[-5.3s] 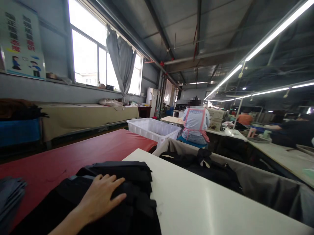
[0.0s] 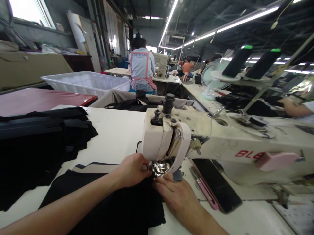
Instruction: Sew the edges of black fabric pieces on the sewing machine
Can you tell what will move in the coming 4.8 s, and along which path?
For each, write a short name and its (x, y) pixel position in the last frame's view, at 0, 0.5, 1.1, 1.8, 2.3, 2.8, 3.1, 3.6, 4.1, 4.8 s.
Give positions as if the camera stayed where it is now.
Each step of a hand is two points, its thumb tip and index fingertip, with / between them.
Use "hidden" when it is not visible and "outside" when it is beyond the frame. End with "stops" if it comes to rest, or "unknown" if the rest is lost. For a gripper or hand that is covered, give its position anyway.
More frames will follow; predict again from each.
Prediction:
black fabric piece with beige edge: (110, 202) (116, 195) (102, 192) (99, 196) (102, 196) (101, 199) (100, 198) (106, 176) (108, 163) (108, 202)
right hand: (159, 188)/(151, 188) (160, 178)/(152, 180) (159, 179)/(151, 181) (151, 201)/(145, 199) (155, 209)/(146, 208) (162, 221)/(156, 200) (160, 216)/(151, 212) (159, 199)/(149, 190) (160, 195)/(150, 177) (158, 210)/(156, 187)

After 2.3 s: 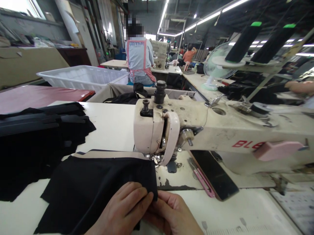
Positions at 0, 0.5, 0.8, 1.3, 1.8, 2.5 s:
black fabric piece with beige edge: (98, 188) (98, 191) (97, 190) (104, 169) (106, 157) (106, 194)
left hand: (146, 206)/(157, 198) (148, 206)/(156, 201) (146, 189)/(151, 189) (141, 159)/(149, 155) (139, 143)/(144, 139) (146, 213)/(152, 178)
right hand: (150, 199)/(142, 198) (158, 209)/(153, 191) (156, 205)/(148, 201) (156, 190)/(146, 181) (157, 186)/(147, 169) (154, 200)/(153, 179)

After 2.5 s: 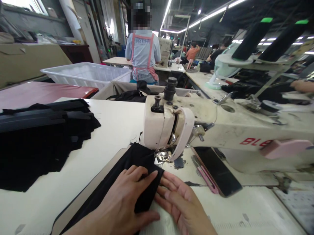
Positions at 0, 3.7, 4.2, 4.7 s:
black fabric piece with beige edge: (114, 186) hidden (130, 172) (132, 157)

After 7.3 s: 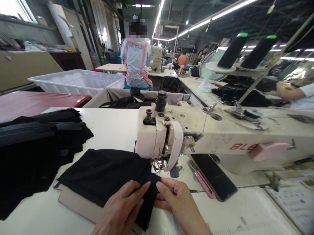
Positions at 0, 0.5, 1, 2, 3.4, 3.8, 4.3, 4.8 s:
black fabric piece with beige edge: (108, 183) (108, 184) (104, 183) (99, 183) (104, 168) (104, 166) (102, 167) (99, 166)
left hand: (142, 202)/(153, 185) (151, 175)/(153, 176) (145, 169)/(148, 172) unknown
right hand: (155, 182)/(149, 186) (153, 183)/(151, 183) (157, 197)/(147, 184) (159, 191)/(149, 177) (161, 198)/(152, 175) (161, 198)/(151, 175) (165, 193)/(153, 175) (164, 189)/(153, 170)

